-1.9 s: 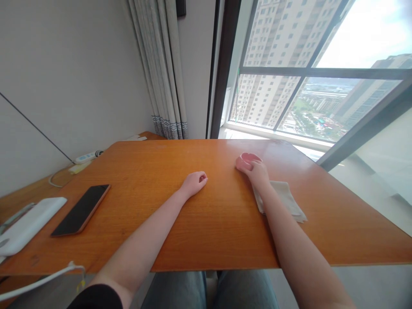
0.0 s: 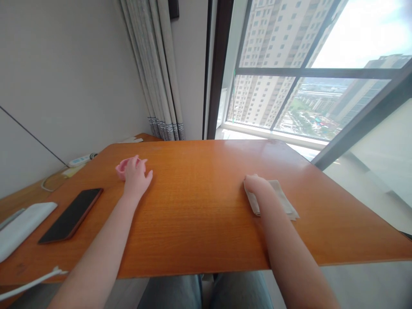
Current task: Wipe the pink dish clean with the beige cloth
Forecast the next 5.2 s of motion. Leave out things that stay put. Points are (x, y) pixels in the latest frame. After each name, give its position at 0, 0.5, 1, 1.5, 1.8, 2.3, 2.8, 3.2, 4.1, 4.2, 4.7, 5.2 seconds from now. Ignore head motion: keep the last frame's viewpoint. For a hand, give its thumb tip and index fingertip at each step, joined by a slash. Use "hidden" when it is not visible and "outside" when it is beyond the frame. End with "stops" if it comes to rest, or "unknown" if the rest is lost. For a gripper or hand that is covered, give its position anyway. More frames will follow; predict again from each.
pink dish: (128, 169) (132, 169) (132, 169) (132, 169) (132, 169) (132, 169) (132, 169) (132, 169) (132, 169) (132, 169) (131, 169) (201, 166)
beige cloth: (272, 199) (209, 194) (115, 204) (110, 206) (113, 204) stops
left hand: (153, 171)/(149, 163) (211, 214)/(212, 201) (126, 206)/(122, 200) (148, 188)/(146, 189) (204, 177)/(207, 178) (208, 181)/(214, 176) (209, 180)/(215, 175) (209, 180)/(215, 175) (188, 168)/(191, 159) (172, 163)/(169, 153) (144, 168)/(139, 166) (205, 176)/(205, 175)
right hand: (244, 181)/(243, 181) (213, 175)/(210, 166) (215, 180)/(214, 176) (209, 178)/(210, 170) (207, 174)/(204, 167) (208, 177)/(203, 172) (208, 176)/(203, 172) (208, 176)/(204, 171) (208, 175)/(205, 171) (208, 175)/(205, 171) (209, 176)/(205, 172) (213, 164)/(213, 156)

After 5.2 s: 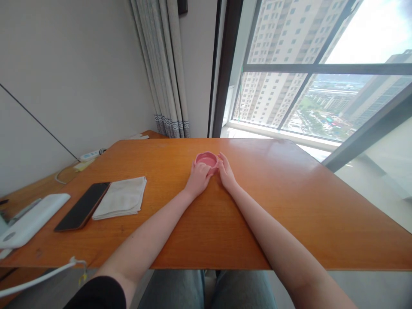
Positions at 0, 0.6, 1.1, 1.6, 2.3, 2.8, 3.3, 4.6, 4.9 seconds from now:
beige cloth: (121, 197) (121, 197) (123, 197) (159, 183) (213, 163) (214, 167) (205, 165) (207, 168) (212, 166)
left hand: (210, 173)/(210, 172) (215, 177)/(216, 173) (130, 187)/(133, 180) unknown
right hand: (219, 161)/(218, 154) (217, 168)/(214, 166) (220, 167)/(217, 170) (219, 167)/(217, 169) (226, 154)/(218, 157) (210, 179)/(209, 176) (201, 177)/(201, 177) (204, 175)/(202, 176) (208, 171)/(205, 172)

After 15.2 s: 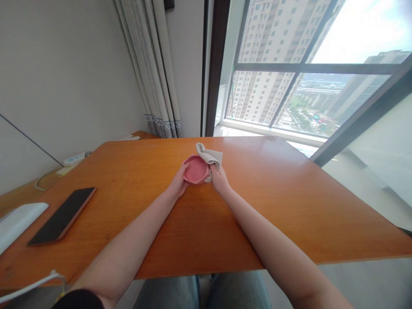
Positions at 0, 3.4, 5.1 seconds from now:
beige cloth: hidden (206, 162) (201, 182)

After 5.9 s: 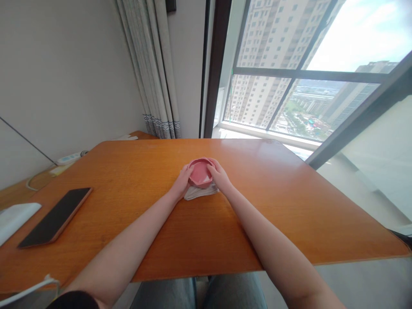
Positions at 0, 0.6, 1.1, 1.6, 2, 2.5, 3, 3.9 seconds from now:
pink dish: (202, 173) (228, 168) (244, 164) stops
beige cloth: (202, 187) (202, 187) (202, 187) (202, 187) (198, 180) (194, 171) (203, 176) (198, 180)
left hand: (194, 165)/(197, 163) (208, 188)/(209, 185) (209, 192)/(210, 188) (209, 192)/(210, 187) (201, 185)/(200, 180) (175, 167)/(164, 160) (182, 169)/(181, 156) (177, 169)/(175, 172)

